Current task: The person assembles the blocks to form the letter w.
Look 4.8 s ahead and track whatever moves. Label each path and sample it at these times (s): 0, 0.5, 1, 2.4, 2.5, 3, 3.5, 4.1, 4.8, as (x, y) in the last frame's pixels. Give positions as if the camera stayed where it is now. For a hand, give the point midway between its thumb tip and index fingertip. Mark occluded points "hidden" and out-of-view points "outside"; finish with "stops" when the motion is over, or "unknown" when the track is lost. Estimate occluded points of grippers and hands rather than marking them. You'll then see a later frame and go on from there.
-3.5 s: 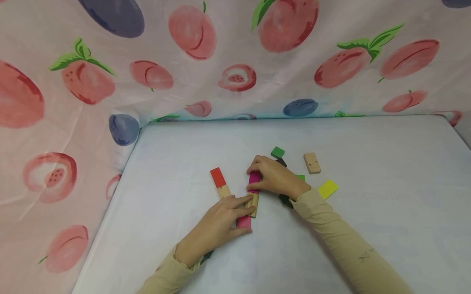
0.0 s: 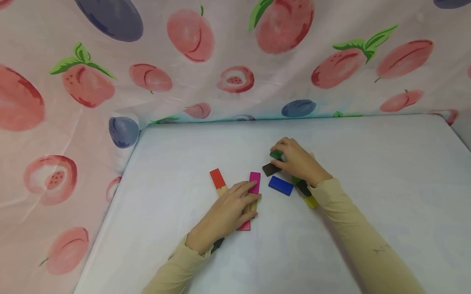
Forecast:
dark green square block: (276, 154) (277, 153) (277, 153) (263, 157) (263, 157) (259, 162) (260, 165) stops
right hand: (273, 158) (274, 154) (275, 153) (262, 156) (261, 157) (257, 162) (258, 165) (260, 169) (260, 170)

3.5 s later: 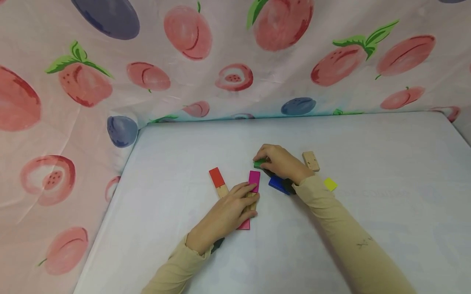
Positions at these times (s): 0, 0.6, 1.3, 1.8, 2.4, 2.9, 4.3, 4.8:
dark brown rectangular block: (269, 172) (269, 172) (269, 172) (269, 172) (274, 165) (276, 166) (277, 174) (277, 179)
right hand: (258, 164) (259, 168) (259, 169) (260, 167) (268, 167) (271, 167) (273, 175) (273, 179)

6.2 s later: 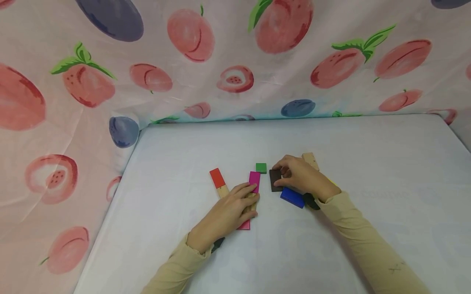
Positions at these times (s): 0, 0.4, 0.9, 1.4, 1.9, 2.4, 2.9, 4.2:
right hand: (275, 176) (274, 178) (274, 180) (273, 180) (271, 180) (271, 179) (271, 178) (284, 189)

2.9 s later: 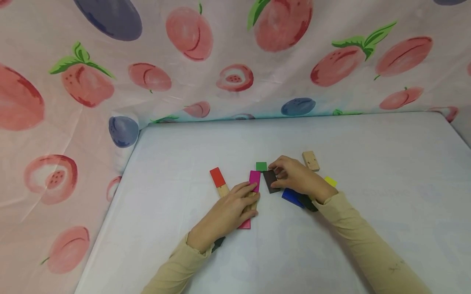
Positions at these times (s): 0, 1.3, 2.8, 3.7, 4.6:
blue rectangular block: (293, 198) (294, 198) (291, 201) (288, 204) (282, 203)
right hand: (272, 177) (284, 188) (286, 196) (284, 198) (280, 192)

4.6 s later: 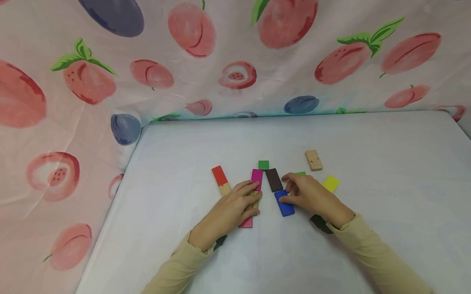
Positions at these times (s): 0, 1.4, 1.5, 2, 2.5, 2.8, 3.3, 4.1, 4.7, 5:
light green square block: (300, 174) (300, 174) (300, 174) (300, 174) (300, 174) (300, 174) (300, 174) (301, 178) (300, 180) (299, 184)
right hand: (282, 191) (280, 190) (280, 190) (280, 189) (288, 187) (291, 184) (297, 180) (300, 180) (299, 183) (298, 187)

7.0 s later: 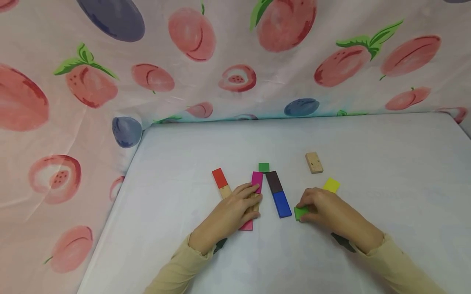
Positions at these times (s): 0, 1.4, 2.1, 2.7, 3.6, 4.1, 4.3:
light green square block: (301, 213) (295, 222) stops
right hand: (299, 215) (295, 225) (293, 225) (293, 225) (299, 213) (306, 202) (308, 200)

